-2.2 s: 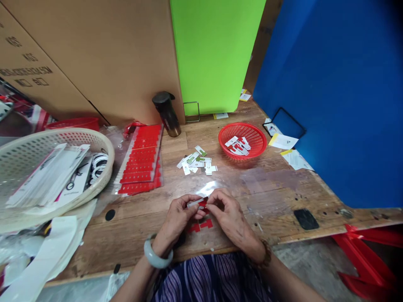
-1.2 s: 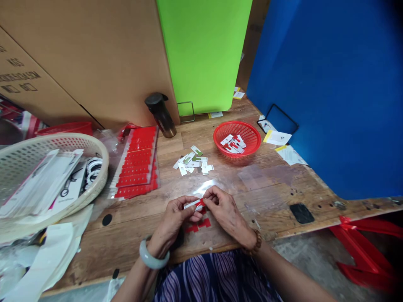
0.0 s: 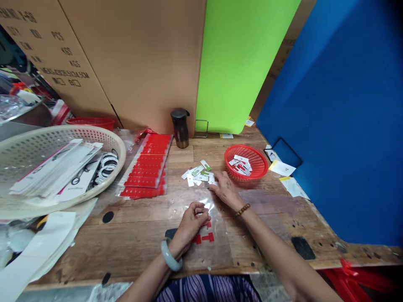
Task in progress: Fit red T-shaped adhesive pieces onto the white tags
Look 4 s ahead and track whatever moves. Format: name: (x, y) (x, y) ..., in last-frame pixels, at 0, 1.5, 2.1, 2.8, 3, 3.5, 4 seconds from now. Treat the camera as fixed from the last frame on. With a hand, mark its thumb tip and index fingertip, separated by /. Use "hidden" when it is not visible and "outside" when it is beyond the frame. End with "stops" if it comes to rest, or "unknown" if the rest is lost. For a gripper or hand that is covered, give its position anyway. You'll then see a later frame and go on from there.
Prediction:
white slotted tag: (212, 179) (199, 206) (198, 206) (202, 214) stops
red T-shaped adhesive piece: hidden (205, 224) (205, 225) (210, 215) (207, 217) stops
left hand: (211, 210)/(205, 206) (201, 206)/(198, 209) (201, 209)/(198, 205) (205, 222)/(204, 211) (206, 223)/(205, 212) (210, 222)/(209, 212) (211, 223)/(209, 212)
right hand: (211, 186)/(212, 178) (214, 222)/(210, 226) (213, 225)/(211, 230) (216, 214)/(219, 217) (214, 216)/(215, 218) stops

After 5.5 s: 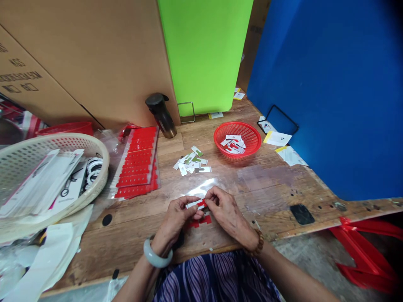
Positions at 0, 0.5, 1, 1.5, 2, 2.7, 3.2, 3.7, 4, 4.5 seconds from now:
white slotted tag: (195, 205) (195, 205) (196, 203) (210, 177) hidden hidden hidden hidden hidden hidden
white slotted tag: (205, 169) (205, 169) (205, 169) (205, 169) (203, 169) (193, 190) (201, 197) (196, 197) stops
red T-shaped adhesive piece: (201, 205) (201, 205) (203, 202) (216, 179) hidden hidden hidden hidden hidden hidden
left hand: (202, 206)/(200, 199) (204, 206)/(200, 200) (203, 205)/(200, 199) (199, 197)/(196, 191) (205, 201)/(202, 195) (195, 192)/(194, 196) (201, 203)/(202, 204) (197, 196)/(195, 198) (197, 195)/(194, 196) (197, 198)/(194, 194)
right hand: (210, 200)/(207, 204) (209, 200)/(207, 202) (214, 192)/(212, 186) (219, 178)/(220, 179) (205, 173)/(203, 171) (195, 194)/(200, 196) (201, 198)/(200, 192) (212, 217)/(207, 219) (212, 218)/(208, 222) (211, 220)/(210, 225)

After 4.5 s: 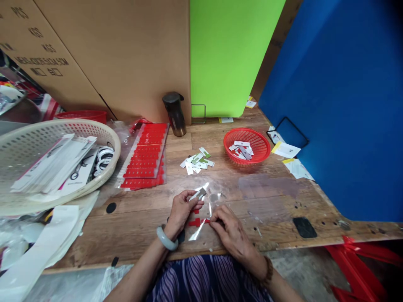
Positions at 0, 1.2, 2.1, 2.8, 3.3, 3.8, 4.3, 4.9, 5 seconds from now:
white slotted tag: (198, 195) (202, 204) (202, 204) (201, 202) stops
red T-shaped adhesive piece: (207, 221) (207, 206) (207, 205) (206, 204) stops
left hand: (202, 198)/(198, 194) (209, 210)/(209, 200) (211, 210)/(210, 201) (209, 204)/(205, 199) (208, 205)/(204, 199) stops
right hand: (214, 221)/(213, 226) (215, 203)/(216, 205) (214, 202)/(214, 205) (214, 203)/(212, 206) (215, 201)/(213, 204) (214, 201)/(210, 202) (212, 199)/(208, 200) (210, 203)/(206, 201) (209, 202)/(206, 201)

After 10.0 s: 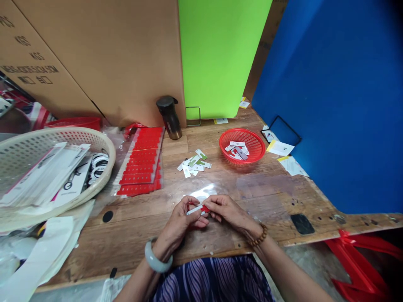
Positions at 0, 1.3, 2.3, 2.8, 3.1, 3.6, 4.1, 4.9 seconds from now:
white slotted tag: hidden (200, 164) (175, 190) (182, 186) (187, 189) (187, 189) (188, 194) (192, 204)
clear backing sheet with red pieces: (203, 223) (200, 220) (198, 217) (199, 222) stops
left hand: (206, 210)/(197, 203) (206, 211)/(213, 207) (179, 189)/(178, 190) (185, 186)/(184, 188) (189, 189)/(188, 190) (188, 188)/(187, 188) (191, 197)/(189, 191) (197, 208)/(197, 201)
right hand: (204, 203)/(204, 212) (204, 169)/(200, 173) (200, 188)/(199, 191) (198, 198)/(195, 202) (197, 201)/(192, 202) (197, 204)/(195, 210) (204, 200)/(206, 202) (205, 202)/(205, 204)

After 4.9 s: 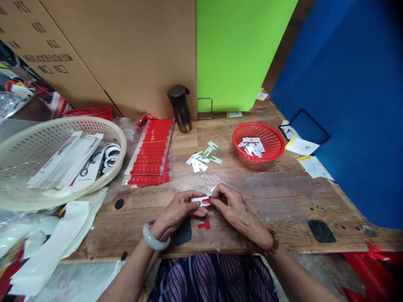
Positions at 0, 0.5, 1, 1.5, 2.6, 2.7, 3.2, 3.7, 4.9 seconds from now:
white slotted tag: (201, 200) (201, 200) (201, 199) (201, 199) (201, 201) (201, 201) (203, 201) (252, 146) hidden
white slotted tag: hidden hidden hidden hidden (217, 160) (217, 160) (217, 160) (217, 160) (202, 182)
red T-shaped adhesive piece: (206, 201) (207, 201) (207, 204) (206, 202) (208, 202) (208, 202) (211, 203) (252, 154) hidden
left hand: (206, 204)/(206, 197) (206, 204)/(207, 197) (209, 204)/(207, 197) (209, 202)/(206, 197) (208, 203)/(206, 198) (208, 204)/(206, 198) (211, 204)/(208, 198) (212, 197)/(209, 191) (204, 183)/(203, 188)
right hand: (215, 199)/(215, 202) (215, 199)/(215, 202) (214, 201)/(215, 203) (215, 202)/(214, 205) (216, 201)/(213, 202) (217, 200)/(214, 200) (212, 197)/(213, 202) (249, 159)/(247, 162) (203, 188)/(206, 192)

